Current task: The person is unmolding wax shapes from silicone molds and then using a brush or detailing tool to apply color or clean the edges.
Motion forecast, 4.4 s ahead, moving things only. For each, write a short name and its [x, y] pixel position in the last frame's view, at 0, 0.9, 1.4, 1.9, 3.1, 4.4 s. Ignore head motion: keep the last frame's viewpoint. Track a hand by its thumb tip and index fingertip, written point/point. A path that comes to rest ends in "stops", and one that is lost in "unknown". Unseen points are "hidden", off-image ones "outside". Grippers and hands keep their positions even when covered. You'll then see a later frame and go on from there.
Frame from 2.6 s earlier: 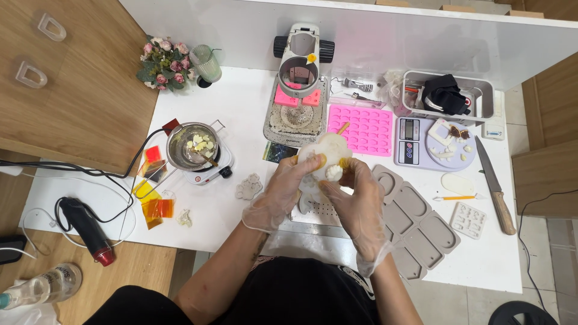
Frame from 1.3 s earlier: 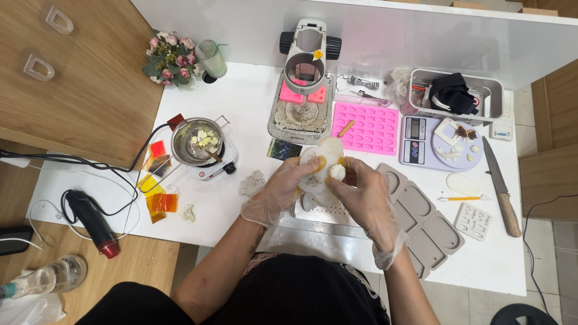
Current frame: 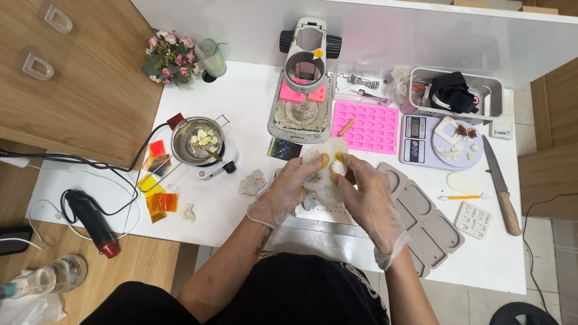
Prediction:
round translucent multi-flower silicone mold: [325, 168] [327, 170] [330, 178] [346, 207] [357, 208] [357, 208]
white wax flower: [338, 168] [335, 170] [347, 168] [381, 166] [381, 178] [304, 54]
left hand: [322, 158]/[324, 163] [325, 159]/[325, 164] [328, 161]/[326, 169] [352, 201]/[342, 177] [376, 175]/[376, 161] [303, 51]/[305, 51]
right hand: [336, 178]/[340, 158] [334, 184]/[337, 163] [348, 176]/[345, 164] [400, 171]/[384, 168] [395, 175]/[380, 171] [381, 166]/[373, 162]

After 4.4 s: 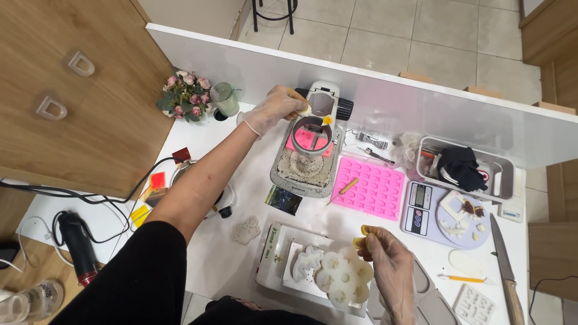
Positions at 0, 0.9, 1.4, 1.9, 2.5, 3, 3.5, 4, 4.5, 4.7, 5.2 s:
small yellow wax flower: [327, 120] [339, 117] [349, 153] [259, 257] [156, 237] [154, 189] [137, 176] [145, 176] [161, 176] [160, 174] [153, 155]
left hand: [304, 108]/[306, 107] [327, 123]/[340, 118] [340, 152]/[350, 145] [255, 250]/[255, 231] [169, 226]/[178, 210] [162, 184]/[180, 173] [142, 175]/[156, 164] [161, 183]/[158, 168] [178, 181]/[176, 174] [171, 178]/[173, 170] [157, 155]/[165, 145]
right hand: [370, 238]/[363, 230] [379, 244]/[374, 233] [374, 228]/[371, 211] [271, 258]/[274, 249] [171, 237]/[176, 239] [167, 195]/[170, 195] [187, 177]/[190, 172] [169, 168]/[166, 184] [173, 171]/[169, 186] [175, 171]/[172, 185] [198, 182]/[202, 178]

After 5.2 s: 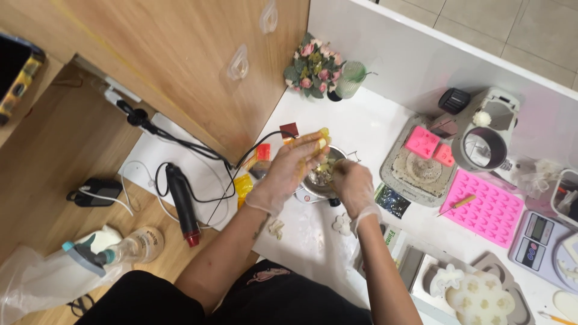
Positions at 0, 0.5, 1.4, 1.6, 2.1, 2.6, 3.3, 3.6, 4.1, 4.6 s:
small yellow wax flower: [322, 143] [350, 69] hidden hidden hidden hidden hidden hidden hidden hidden
white elongated flower silicone mold: [446, 280] [446, 280] [446, 280] [446, 280] [445, 263] [521, 303] [554, 299] outside outside outside
left hand: [319, 142]/[322, 131] [349, 83]/[358, 70] [338, 213]/[343, 204] [409, 256]/[409, 231] [447, 279]/[436, 248] outside/[519, 283] [559, 298]/[536, 262] outside/[564, 264] outside outside
right hand: [332, 173]/[330, 169] [344, 172]/[338, 165] outside outside outside [517, 307]/[508, 278] [553, 309]/[556, 304] [567, 312]/[566, 307] outside outside

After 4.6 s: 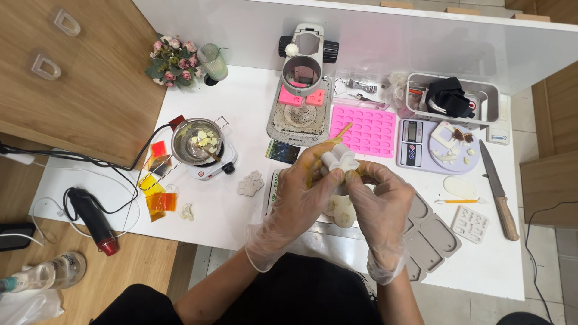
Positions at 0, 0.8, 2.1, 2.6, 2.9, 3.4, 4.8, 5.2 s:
white elongated flower silicone mold: [339, 162] [277, 166] [281, 228] [288, 205] [264, 208] [264, 200] [319, 176] [291, 199]
thin metal detailing tool with black end cap: [366, 98] [366, 98] [366, 98] [366, 98] [366, 98] hidden [481, 257] [433, 221]
wooden-handled needle awl: [344, 131] [344, 131] [377, 127] [372, 141] stops
left hand: [340, 172]/[335, 145] [265, 156]/[269, 148] [272, 223]/[269, 208] [280, 201]/[279, 190] [254, 204]/[255, 198] [253, 197]/[253, 188] [303, 158]/[329, 142] [271, 189]/[287, 169]
right hand: [350, 176]/[350, 172] [442, 201]/[435, 189] [374, 122]/[371, 126] [364, 137]/[366, 147] [363, 129]/[372, 143] [361, 105]/[363, 107] [469, 227]/[440, 225] [414, 218]/[401, 211]

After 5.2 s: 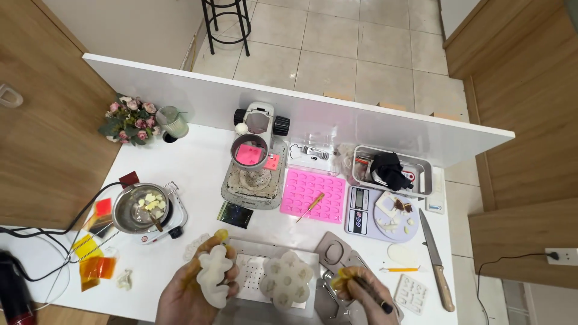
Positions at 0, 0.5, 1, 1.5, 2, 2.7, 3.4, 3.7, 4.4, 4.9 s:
white elongated flower silicone mold: [214, 274] outside outside outside outside outside outside outside outside outside
thin metal detailing tool with black end cap: [368, 290] outside outside outside outside outside outside outside outside outside
left hand: [196, 262]/[219, 238] [225, 309]/[253, 276] outside outside outside outside outside outside outside outside
right hand: [352, 286]/[342, 276] [364, 321]/[354, 308] outside outside outside outside outside outside outside outside

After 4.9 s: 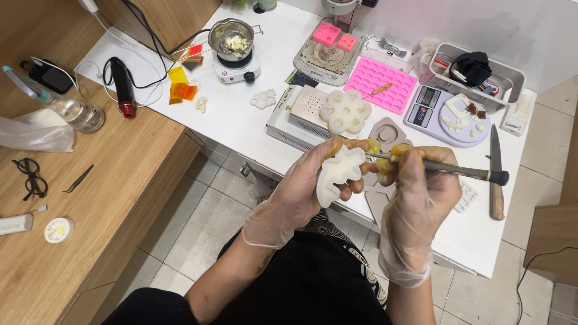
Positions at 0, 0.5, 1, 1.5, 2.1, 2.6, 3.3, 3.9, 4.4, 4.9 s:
thin metal detailing tool with black end cap: [439, 167] [435, 171] [427, 171] [424, 171] [424, 174] [420, 170] [415, 182] [418, 182] [403, 183] [402, 181]
left hand: [334, 141]/[365, 145] [331, 137]/[362, 144] [331, 139]/[361, 145] [334, 136]/[365, 143] [337, 135]/[364, 144] [330, 134]/[357, 140] [326, 132]/[352, 136] [325, 132]/[351, 136] [323, 135]/[348, 137] [322, 138]/[348, 141]
right hand: [409, 155]/[410, 155] [406, 158]/[408, 159] [394, 157]/[393, 164] [397, 155]/[393, 160] [385, 157]/[386, 163] [386, 154]/[383, 157] [379, 162]/[377, 167] [384, 160]/[383, 166] [369, 164]/[366, 170] [362, 164]/[361, 175]

